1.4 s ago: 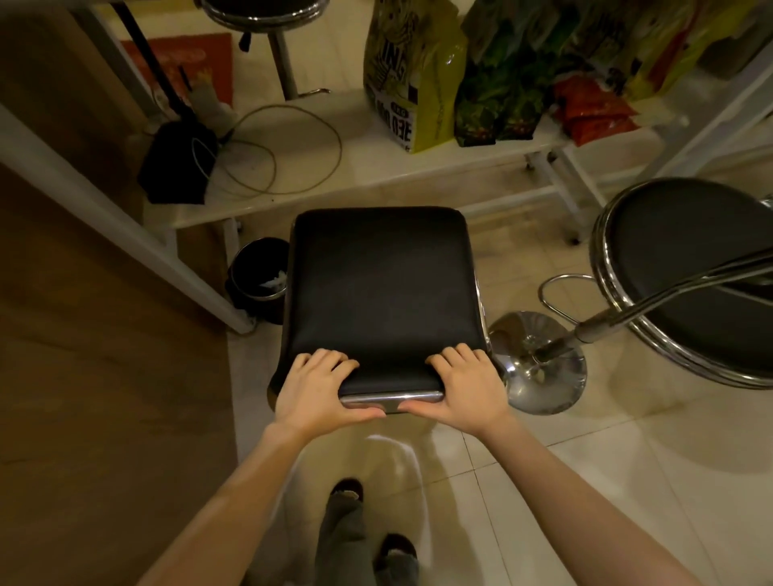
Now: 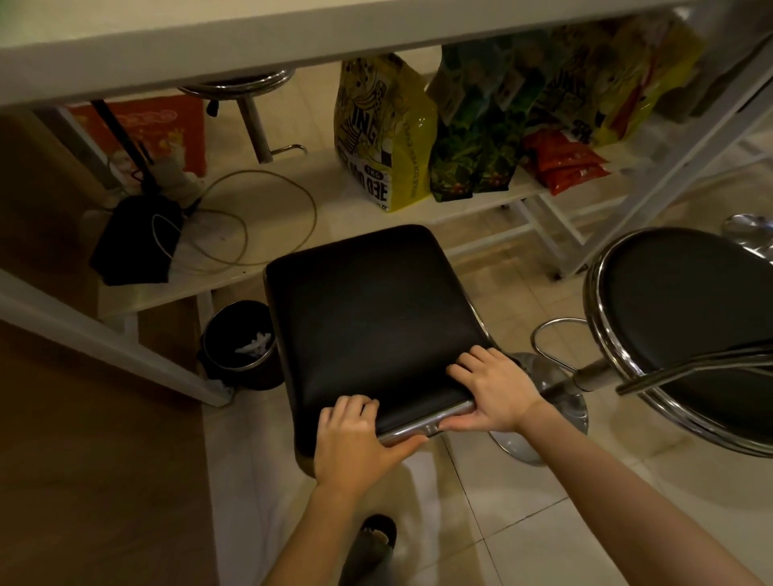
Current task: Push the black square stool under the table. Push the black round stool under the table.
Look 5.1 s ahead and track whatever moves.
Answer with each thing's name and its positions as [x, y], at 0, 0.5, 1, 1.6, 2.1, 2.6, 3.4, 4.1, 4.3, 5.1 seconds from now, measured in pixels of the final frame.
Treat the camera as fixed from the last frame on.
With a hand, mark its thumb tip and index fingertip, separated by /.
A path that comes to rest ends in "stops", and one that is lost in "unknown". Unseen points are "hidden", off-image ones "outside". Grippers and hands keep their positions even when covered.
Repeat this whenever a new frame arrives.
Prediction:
black square stool: [368, 332] [379, 328] [384, 314] stops
black round stool with chrome backrest: [694, 329] [694, 329] [694, 329] [684, 350] [671, 345] [673, 342] [680, 312] [638, 243] [630, 223] [656, 210]
left hand: [423, 435]/[376, 424] [433, 425]/[389, 382] outside/[726, 224] outside outside outside outside outside [758, 148]/[746, 127] outside/[763, 118]
right hand: [434, 417]/[454, 381] [441, 414]/[453, 355] [696, 317]/[717, 231] outside outside outside outside outside outside outside

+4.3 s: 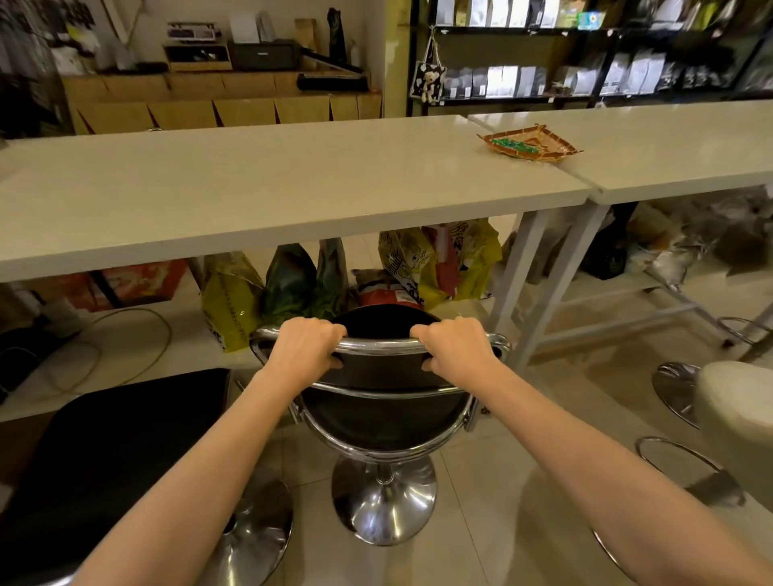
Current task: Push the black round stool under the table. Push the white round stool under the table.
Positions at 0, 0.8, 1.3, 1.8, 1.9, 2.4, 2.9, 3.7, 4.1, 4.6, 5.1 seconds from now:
black round stool with chrome backrest: [382, 387] [384, 382] [381, 381] [380, 380] [379, 380] [390, 472] stops
white round stool with low back: [739, 423] [739, 423] [739, 423] [739, 423] [739, 423] [739, 423] [739, 423] outside outside outside outside
left hand: [341, 352]/[336, 334] [363, 343]/[357, 327] [386, 346]/[376, 333] [379, 347]/[368, 330] [377, 347]/[368, 331] [504, 341]/[482, 264] outside outside outside outside outside
right hand: [418, 351]/[416, 330] [434, 334]/[418, 307] [452, 328]/[434, 304] [446, 328]/[432, 306] [448, 328]/[432, 306] [490, 344]/[495, 261] outside outside outside outside outside

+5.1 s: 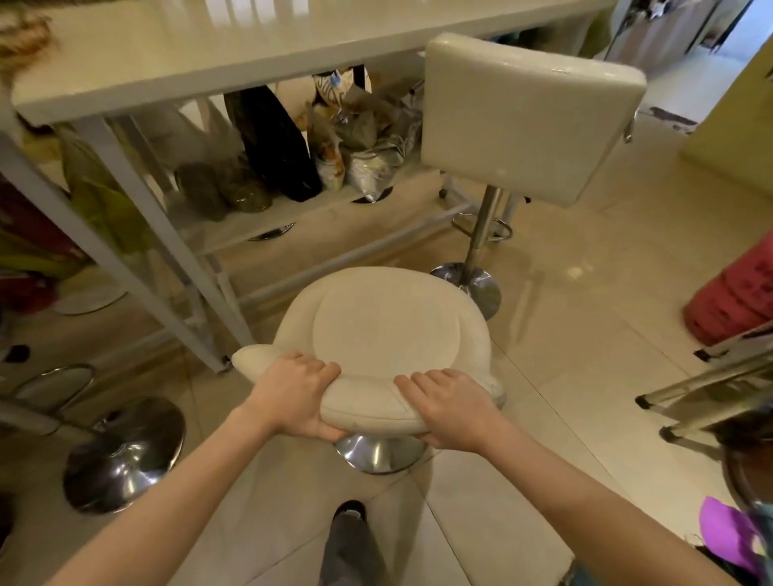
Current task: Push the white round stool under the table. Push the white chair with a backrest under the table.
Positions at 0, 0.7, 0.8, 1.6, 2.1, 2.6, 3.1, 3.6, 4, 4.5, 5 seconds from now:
white round stool with low back: [380, 344] [357, 282] [353, 273] [326, 216] [336, 211] [351, 213] [354, 214] [382, 179] stops
white chair with square backrest and armrests: [525, 118] [525, 118] [525, 118] [525, 118] [525, 118] [525, 118] [525, 118] [525, 118] [515, 120] [531, 121] [569, 121]
left hand: [350, 430]/[326, 389] [333, 337]/[305, 312] [328, 324]/[302, 300] [302, 239]/[286, 224] [345, 233]/[316, 227] [392, 220]/[357, 224] [385, 229]/[351, 222] [477, 103]/[452, 78] [519, 47]/[504, 25] [547, 49]/[526, 57] [604, 63]/[572, 63]
right hand: [417, 439]/[406, 383] [391, 347]/[382, 305] [384, 333]/[375, 292] [351, 255]/[342, 221] [383, 242]/[366, 207] [420, 222]/[392, 196] [410, 229]/[385, 200] [483, 120]/[492, 70] [546, 87]/[582, 36] [586, 79]/[604, 53] [644, 75]/[644, 50]

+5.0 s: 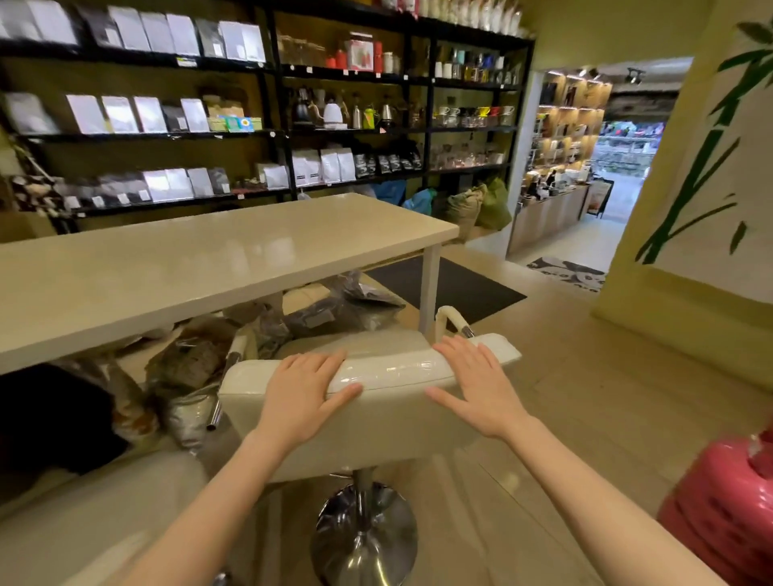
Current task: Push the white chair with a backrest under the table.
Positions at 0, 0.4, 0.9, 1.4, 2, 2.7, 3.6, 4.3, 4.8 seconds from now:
white chair with square backrest and armrests: [374, 408] [384, 403] [390, 400] [397, 396] [296, 185] stops
left hand: [359, 381]/[342, 360] [408, 366]/[375, 356] [430, 366]/[395, 354] [447, 362]/[406, 355] [480, 300]/[438, 282] [555, 211]/[528, 197] [474, 168]/[460, 156] [396, 163]/[383, 158] [333, 171]/[321, 168]
right hand: [425, 387]/[432, 341] [464, 364]/[453, 324] [479, 351]/[464, 324] [489, 346]/[473, 324] [492, 298]/[474, 273] [549, 218]/[555, 195] [482, 173]/[483, 155] [404, 160]/[399, 148] [340, 173]/[330, 161]

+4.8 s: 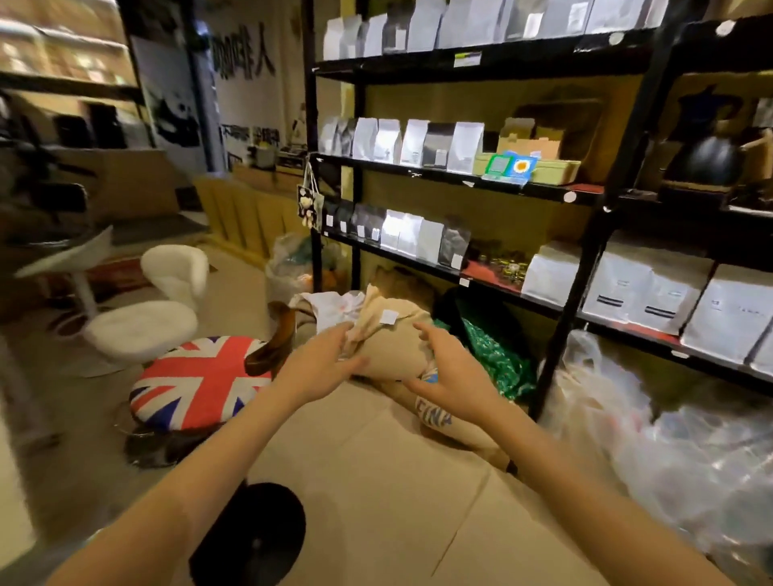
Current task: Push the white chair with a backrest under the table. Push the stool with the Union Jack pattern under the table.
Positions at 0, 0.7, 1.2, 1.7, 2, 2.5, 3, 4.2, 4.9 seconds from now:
Union Jack pattern stool: [203, 381] [203, 381] [224, 374] [226, 374] [225, 374] [202, 378] [123, 405] [59, 426] [59, 425]
left hand: [371, 354]/[358, 322] [313, 318]/[286, 305] [301, 334]/[275, 339] [299, 336]/[278, 347] [296, 336]/[277, 349] [276, 338]/[258, 347] [205, 357]/[180, 374] [153, 347]/[129, 372] [143, 340]/[122, 359]
right hand: [401, 376]/[414, 317] [330, 312]/[314, 284] [304, 338]/[272, 331] [296, 337]/[278, 332] [294, 335]/[276, 331] [274, 337]/[253, 333] [204, 360]/[179, 355] [151, 354]/[118, 356] [146, 349]/[113, 353]

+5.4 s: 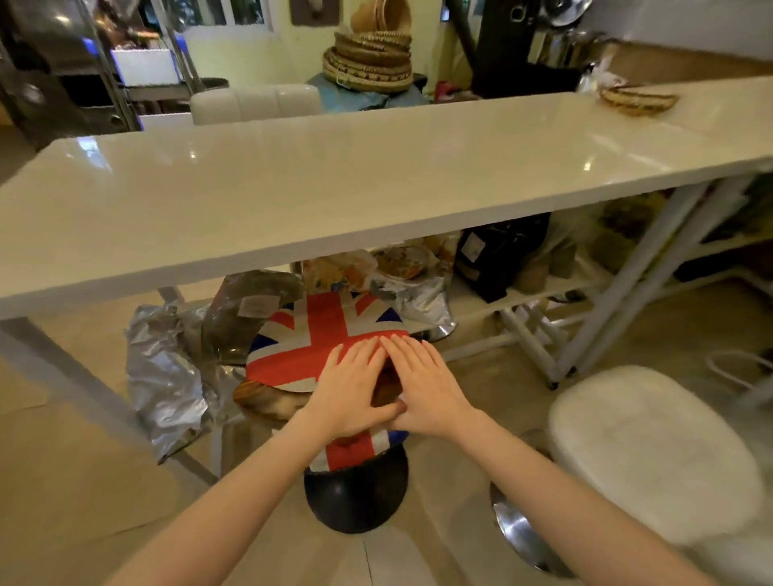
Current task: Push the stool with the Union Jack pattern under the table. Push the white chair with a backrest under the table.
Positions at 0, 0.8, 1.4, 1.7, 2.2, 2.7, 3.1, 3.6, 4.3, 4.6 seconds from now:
white tufted chair with curved backrest: [658, 457] [658, 457] [668, 458] [658, 459] [644, 459] [636, 456] [610, 428] [564, 379] [541, 360] [540, 360]
left hand: [405, 397]/[391, 338] outside outside outside outside outside outside [760, 427]/[717, 393] [688, 398]/[652, 366] [675, 397]/[640, 367]
right hand: [376, 416]/[383, 335] outside outside outside outside outside outside [768, 401]/[736, 378] [720, 388]/[685, 358] [716, 395]/[682, 366]

